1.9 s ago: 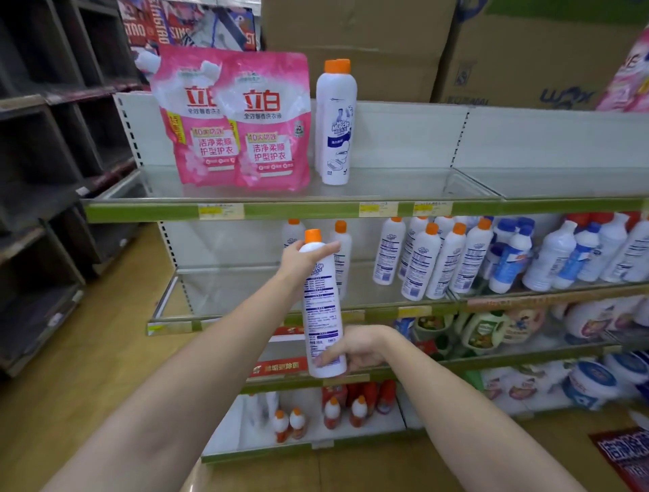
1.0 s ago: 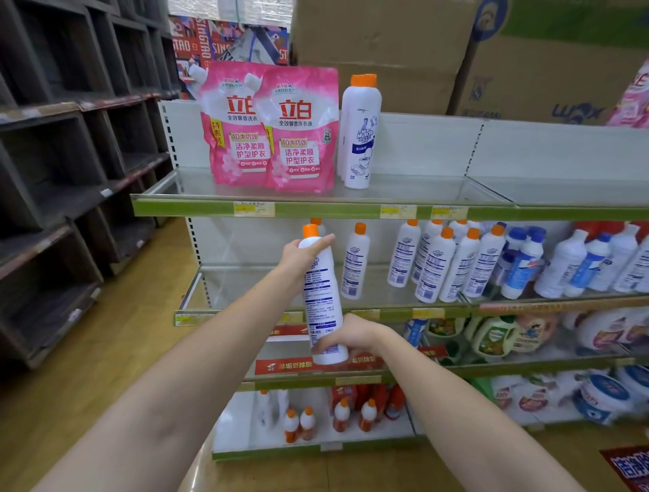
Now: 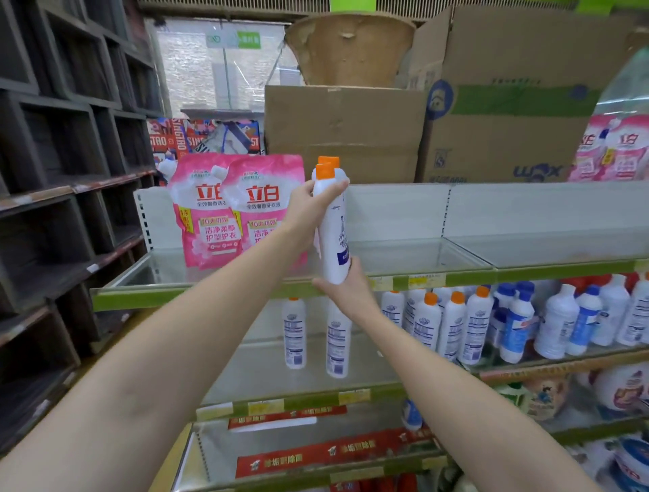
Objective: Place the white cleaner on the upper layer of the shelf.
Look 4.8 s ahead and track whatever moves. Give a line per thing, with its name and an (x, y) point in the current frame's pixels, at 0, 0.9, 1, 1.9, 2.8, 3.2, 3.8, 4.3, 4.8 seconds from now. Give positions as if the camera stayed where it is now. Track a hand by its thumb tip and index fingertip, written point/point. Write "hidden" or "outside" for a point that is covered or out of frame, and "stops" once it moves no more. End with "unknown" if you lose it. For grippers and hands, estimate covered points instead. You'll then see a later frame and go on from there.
white cleaner bottle with orange cap: (333, 225) (350, 207) (348, 214) (336, 212) stops
left hand: (348, 184)/(339, 193) (360, 158)/(346, 175) (357, 168)/(342, 184) (338, 171)/(329, 171) (308, 237)/(303, 247) (293, 309)/(288, 319) (315, 339)/(314, 342) (330, 348)/(329, 339) (338, 349)/(333, 336)
right hand: (316, 281)/(336, 266) (330, 241)/(354, 233) (329, 247)/(352, 239) (318, 247)/(342, 238) (347, 264)/(349, 263) (345, 329)/(345, 332) (344, 354)/(350, 349) (332, 365)/(339, 353) (333, 369)/(336, 356)

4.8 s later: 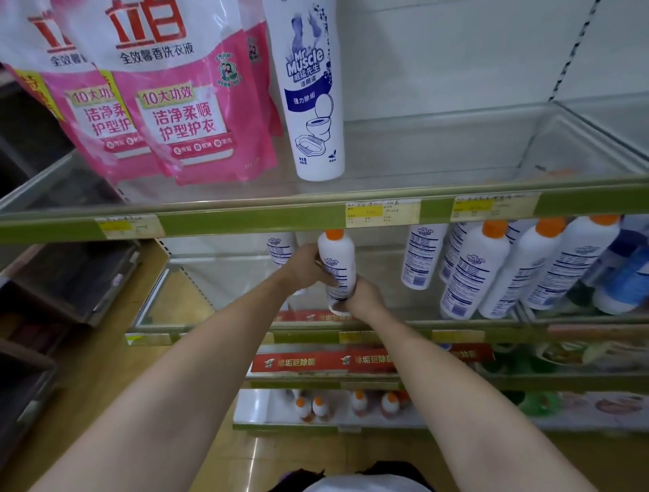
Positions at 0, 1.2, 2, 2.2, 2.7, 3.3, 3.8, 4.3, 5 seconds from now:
white cleaner bottle with orange cap: (338, 269) (302, 384) (467, 379) (488, 379) (481, 379) (504, 345) (535, 324) (489, 200) (392, 51)
left hand: (334, 289)/(331, 268) (308, 413)/(309, 355) (514, 361)/(461, 330) (544, 359)/(482, 329) (597, 332)/(495, 319) outside/(532, 259) outside/(580, 245) outside/(526, 64) outside
right hand: (332, 307)/(340, 288) (292, 460)/(300, 407) outside/(445, 398) outside/(468, 404) (479, 490)/(504, 402) outside/(456, 403) (491, 472)/(486, 376) (440, 317)/(472, 258) (362, 157)/(392, 126)

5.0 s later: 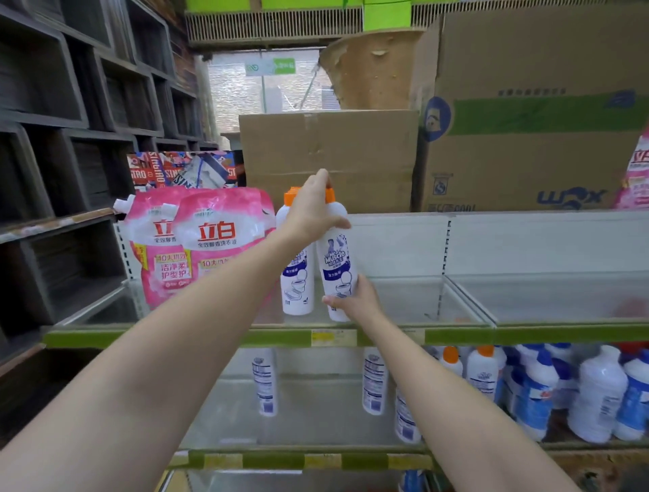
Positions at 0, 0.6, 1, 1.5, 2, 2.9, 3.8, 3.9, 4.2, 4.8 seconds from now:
white cleaner bottle with orange cap: (336, 256) (329, 249) (326, 238) (325, 237) (325, 244) (325, 233) stops
white cleaner bottle with orange cap: (408, 414) (408, 414) (408, 414) (408, 414) (408, 414) (408, 414) (408, 414) (408, 414) (411, 387) (412, 389)
left hand: (352, 226)/(329, 195) (323, 223)/(329, 194) (322, 196)/(327, 197) (323, 190)/(330, 193) (325, 203)/(332, 197) (399, 333)/(399, 330) (387, 398)/(386, 395) (394, 398)/(390, 383) (409, 394)/(396, 362) (410, 390)/(398, 365)
right hand: (322, 303)/(339, 287) (311, 284)/(327, 281) (318, 277)/(336, 267) (318, 277)/(332, 266) (336, 278)/(340, 271) (447, 344)/(453, 348) (416, 412)/(423, 399) (415, 413)/(420, 403) (406, 410)/(407, 399) (403, 421)/(410, 413)

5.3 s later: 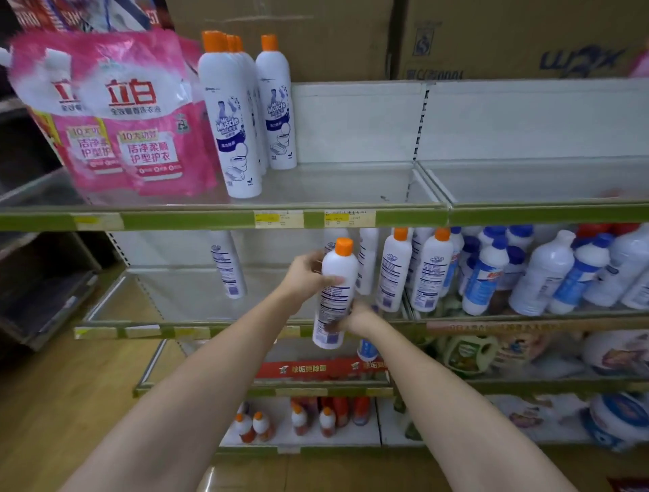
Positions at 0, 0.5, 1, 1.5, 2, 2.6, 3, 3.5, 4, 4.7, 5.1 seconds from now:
white cleaner bottle with orange cap: (335, 294) (292, 337) (273, 354) (243, 349) (231, 334) (234, 329) (251, 265) (270, 187) (284, 113) (285, 126) (278, 122)
left hand: (343, 284)/(335, 266) (297, 300)/(287, 296) (275, 312)/(261, 307) (255, 317)/(225, 306) (231, 279)/(235, 286) (233, 269)/(230, 273) (245, 217)/(235, 219) (281, 120)/(271, 117) (290, 46)/(274, 46) (299, 77)/(281, 48) (287, 78)/(274, 46)
right hand: (323, 325)/(330, 312) (273, 417)/(286, 386) (256, 442)/(267, 409) (225, 437)/(263, 413) (217, 431)/(233, 386) (207, 420)/(233, 374) (240, 340)/(275, 309) (255, 270)/(279, 248) (274, 190)/(301, 174) (269, 180)/(301, 156) (269, 174)/(295, 149)

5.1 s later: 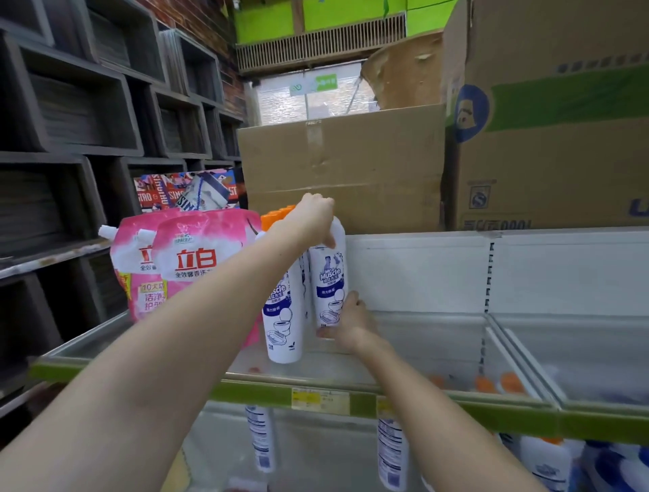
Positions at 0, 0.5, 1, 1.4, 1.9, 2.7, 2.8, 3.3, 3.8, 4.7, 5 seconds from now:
white cleaner bottle with orange cap: (392, 452) (392, 452) (392, 452) (392, 452) (392, 452) (392, 452) (392, 452) (394, 445) (381, 473) outside outside
left hand: (338, 243)/(327, 215) (326, 242)/(326, 224) (310, 234)/(327, 214) (321, 291)/(327, 292) (310, 427)/(313, 429) (378, 437)/(370, 421) (386, 436)/(374, 413) (404, 449)/(396, 422) (395, 488)/(384, 459) outside outside
right hand: (314, 332)/(344, 301) (318, 325)/(342, 300) (337, 321)/(350, 307) (348, 332)/(347, 331) (369, 450)/(367, 470) outside/(409, 490) outside/(410, 475) (382, 486)/(401, 456) outside outside outside

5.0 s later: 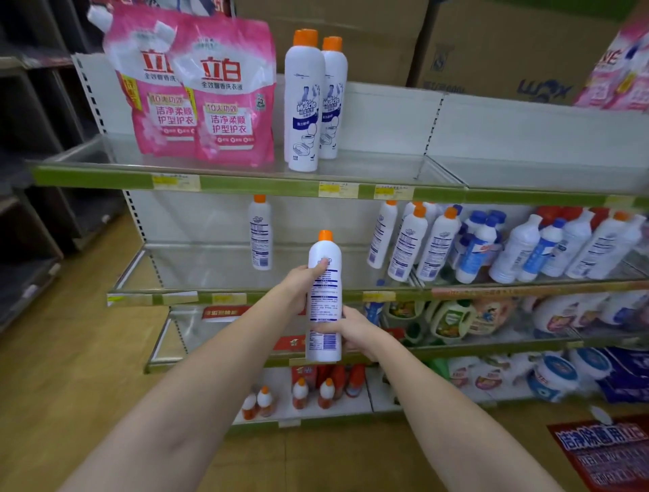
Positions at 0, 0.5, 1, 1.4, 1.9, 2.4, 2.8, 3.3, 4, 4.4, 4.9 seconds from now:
white cleaner bottle with orange cap: (324, 298) (304, 300) (289, 291) (289, 288) (300, 250) (338, 144) (355, 95) (340, 108) (335, 109) (335, 105) (337, 90)
left hand: (331, 260)/(328, 277) (330, 256)/(296, 268) (311, 248)/(296, 256) (311, 229)/(300, 246) (327, 186)/(311, 205) (370, 84)/(350, 95) (388, 41)/(359, 37) (358, 77)/(343, 47) (339, 79)/(342, 46) (333, 63)/(337, 46) (337, 95)/(338, 94)
right hand: (312, 329)/(317, 315) (295, 339)/(313, 316) (270, 342)/(279, 313) (271, 337)/(279, 311) (279, 296)/(288, 273) (309, 192)/(319, 171) (330, 143)/(333, 126) (319, 141)/(341, 142) (319, 147)/(336, 145) (323, 146)/(338, 146) (344, 157)/(341, 157)

